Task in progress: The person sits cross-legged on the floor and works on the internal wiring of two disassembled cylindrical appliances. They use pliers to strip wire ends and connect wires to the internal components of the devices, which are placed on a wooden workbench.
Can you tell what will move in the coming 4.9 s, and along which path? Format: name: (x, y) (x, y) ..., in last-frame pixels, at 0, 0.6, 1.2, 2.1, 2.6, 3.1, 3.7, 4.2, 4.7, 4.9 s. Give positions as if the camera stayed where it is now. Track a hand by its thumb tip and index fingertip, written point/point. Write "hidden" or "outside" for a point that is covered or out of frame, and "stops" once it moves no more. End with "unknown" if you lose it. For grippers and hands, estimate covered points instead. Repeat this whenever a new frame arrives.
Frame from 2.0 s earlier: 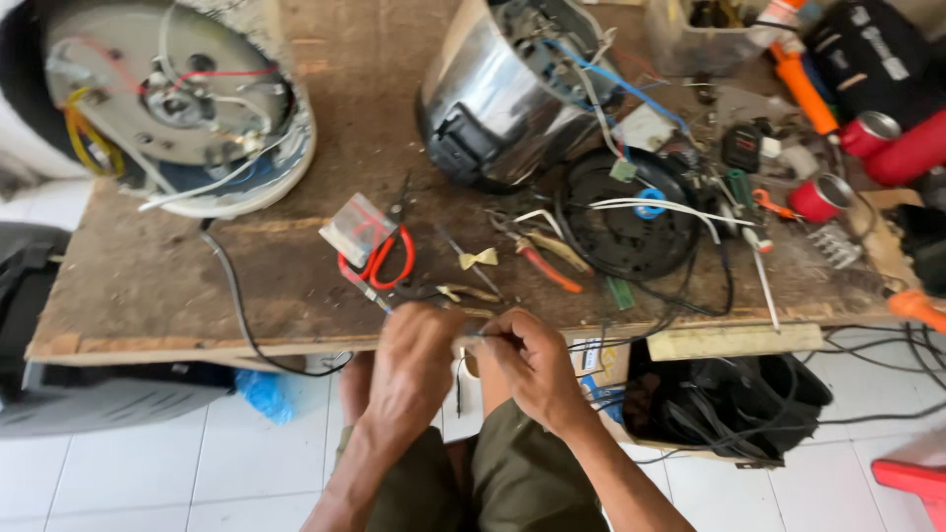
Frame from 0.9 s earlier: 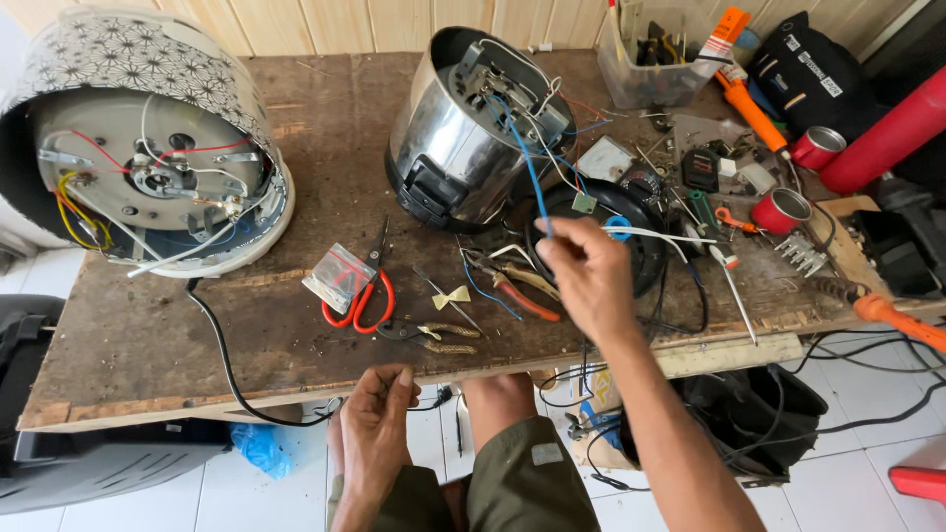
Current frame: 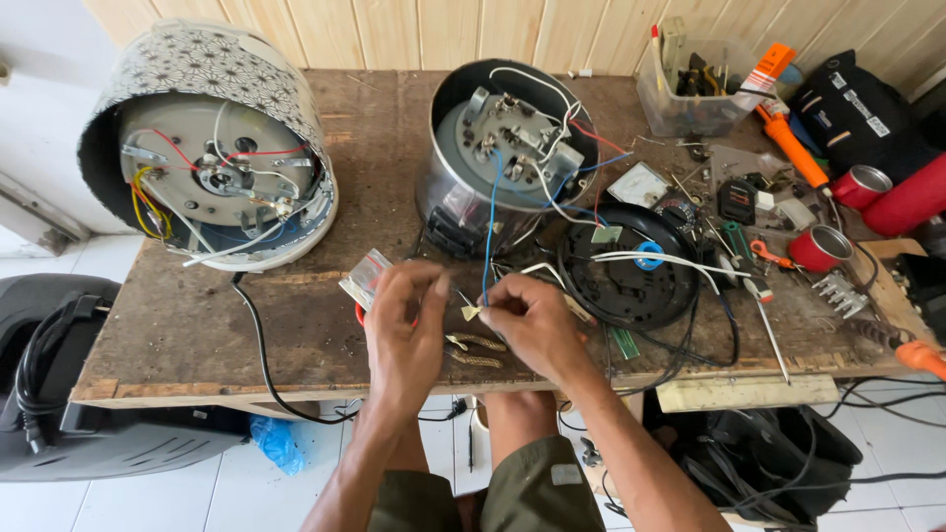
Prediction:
stainless steel electric kettle with exposed wiring: (506, 155) (463, 179) (456, 236) (457, 237) (447, 236) (461, 229) (446, 221) (447, 222) (453, 222) (455, 218)
long blue wire: (489, 236) (460, 280) (467, 361) (498, 356) (503, 355) (520, 326) (527, 309) (555, 279) (496, 224) (457, 221)
left hand: (442, 279)/(447, 277) (441, 274)/(451, 278) (439, 340)/(456, 335) (470, 345)/(479, 340) (463, 205)/(470, 201) (450, 109)/(446, 126) (416, 99)/(422, 115) (409, 99)/(416, 114) (414, 105)/(421, 120) (423, 109)/(425, 121)
right hand: (484, 313)/(481, 307) (485, 339)/(484, 337) (493, 345)/(503, 363) (506, 321)/(503, 342) (515, 317)/(509, 317) (544, 322)/(539, 303) (569, 318)/(573, 288) (561, 298)/(552, 285) (492, 252)/(489, 250) (461, 241)/(457, 240)

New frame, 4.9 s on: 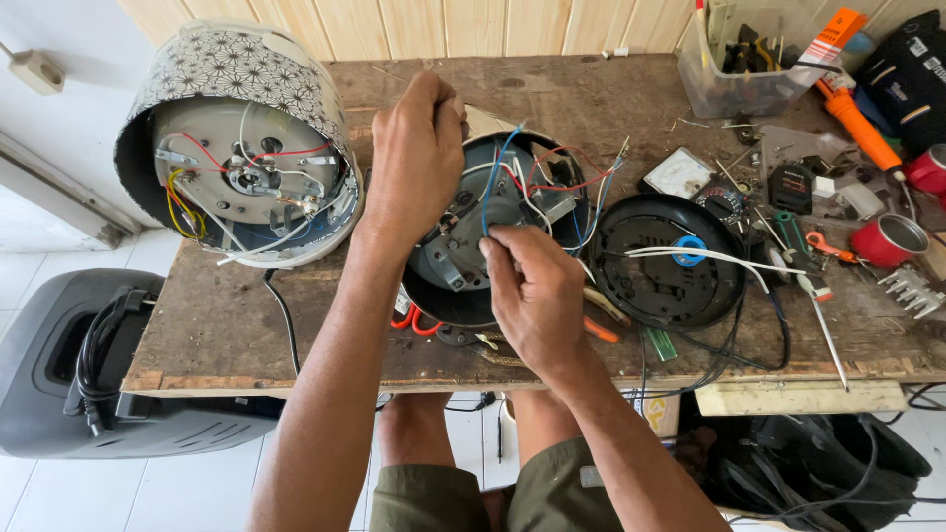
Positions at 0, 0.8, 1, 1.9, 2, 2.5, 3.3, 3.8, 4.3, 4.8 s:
stainless steel electric kettle with exposed wiring: (485, 214) (487, 216) (484, 221) (480, 219) (473, 218) (468, 219) stops
long blue wire: (485, 222) (445, 316) (460, 308) (594, 282) (590, 281) (580, 290) (602, 295) (580, 322) stops
left hand: (450, 104)/(452, 117) (432, 106)/(438, 120) (434, 105)/(437, 121) (426, 100)/(435, 112) (419, 100)/(427, 112) (411, 103)/(419, 115) (427, 104)/(433, 117) (430, 113)/(437, 120) (429, 116)/(437, 127) (432, 120)/(440, 131)
right hand: (489, 243)/(485, 242) (469, 318)/(460, 309) (483, 314)/(477, 301) (582, 284)/(583, 288) (591, 281)/(585, 294) (586, 301)/(582, 302) (667, 246)/(648, 221) (592, 207)/(590, 196) (578, 230)/(576, 225) (587, 232)/(591, 234)

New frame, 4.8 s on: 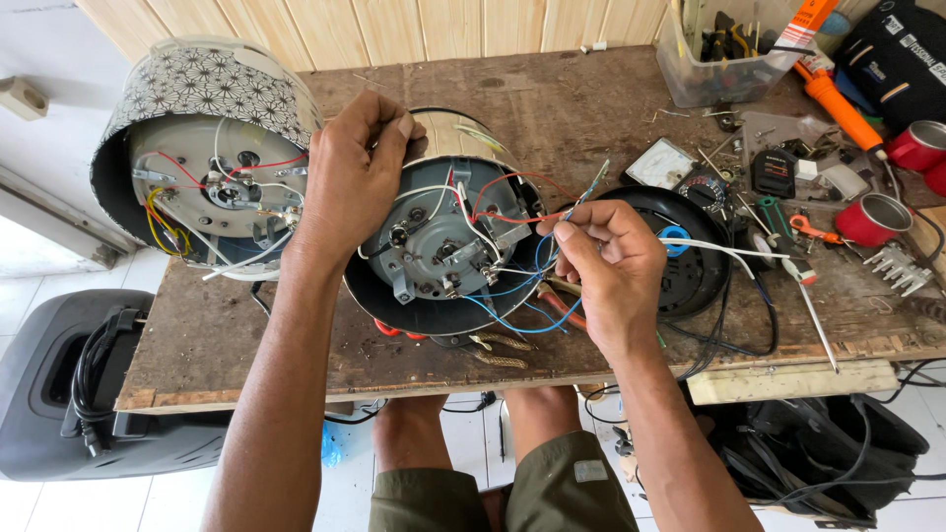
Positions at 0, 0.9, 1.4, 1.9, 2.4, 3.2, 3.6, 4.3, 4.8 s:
stainless steel electric kettle with exposed wiring: (446, 228) (442, 226) (442, 223) (470, 222) (475, 233) (468, 229) (471, 217) (472, 193) (469, 193)
left hand: (401, 125)/(409, 135) (397, 117)/(402, 131) (403, 110)/(408, 122) (442, 106)/(445, 110) (386, 294)/(388, 285) (358, 304)/(358, 293) (364, 326)/(369, 312) (395, 329)/(399, 327) (396, 330)/(399, 328)
right hand: (561, 228)/(566, 229) (631, 263)/(610, 252) (515, 315)/(511, 317) (530, 298)/(530, 291) (543, 311)/(534, 306) (526, 303)/(515, 310) (520, 297)/(510, 303) (516, 273)/(513, 277) (514, 270)/(515, 271)

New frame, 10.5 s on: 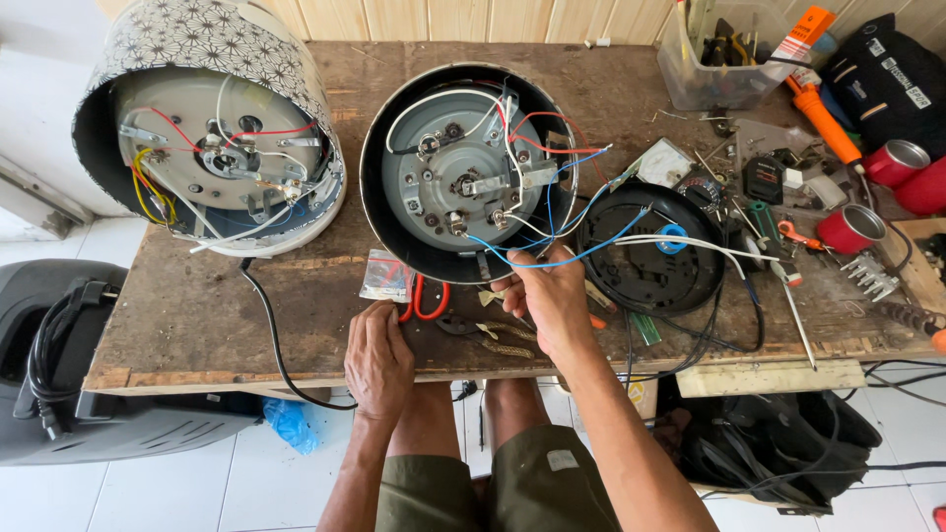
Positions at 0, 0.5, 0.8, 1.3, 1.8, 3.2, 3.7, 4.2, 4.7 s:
left hand: (392, 315)/(394, 314) (392, 315)/(394, 313) (392, 314)/(393, 314) (392, 313)/(393, 314) (392, 314)/(393, 312) (393, 315)/(393, 312) (391, 315)/(393, 314) (391, 311)/(397, 307) (460, 276)/(477, 273)

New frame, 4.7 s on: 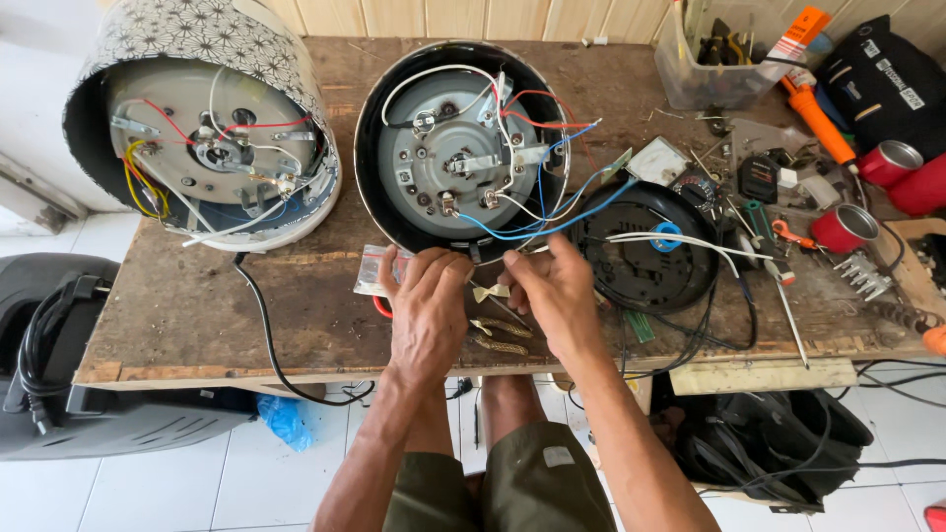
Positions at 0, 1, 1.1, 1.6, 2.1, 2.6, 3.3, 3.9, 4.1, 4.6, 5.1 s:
stainless steel electric kettle with exposed wiring: (461, 151) (462, 153) (462, 153) (462, 153) (463, 169) (462, 176) (477, 175) (476, 159) stops
left hand: (457, 271)/(474, 268) (462, 264)/(468, 264) (462, 265)/(468, 265) (460, 268)/(468, 268) (458, 279)/(464, 279) (449, 288)/(461, 287) (425, 292)/(428, 288) (388, 293)/(391, 297) stops
right hand: (512, 259)/(521, 240) (561, 233)/(561, 234) (565, 230)/(566, 230) (546, 255)/(560, 232) (518, 263)/(547, 222) (505, 268)/(510, 251) (508, 266)/(512, 255) (510, 251)/(517, 239) stops

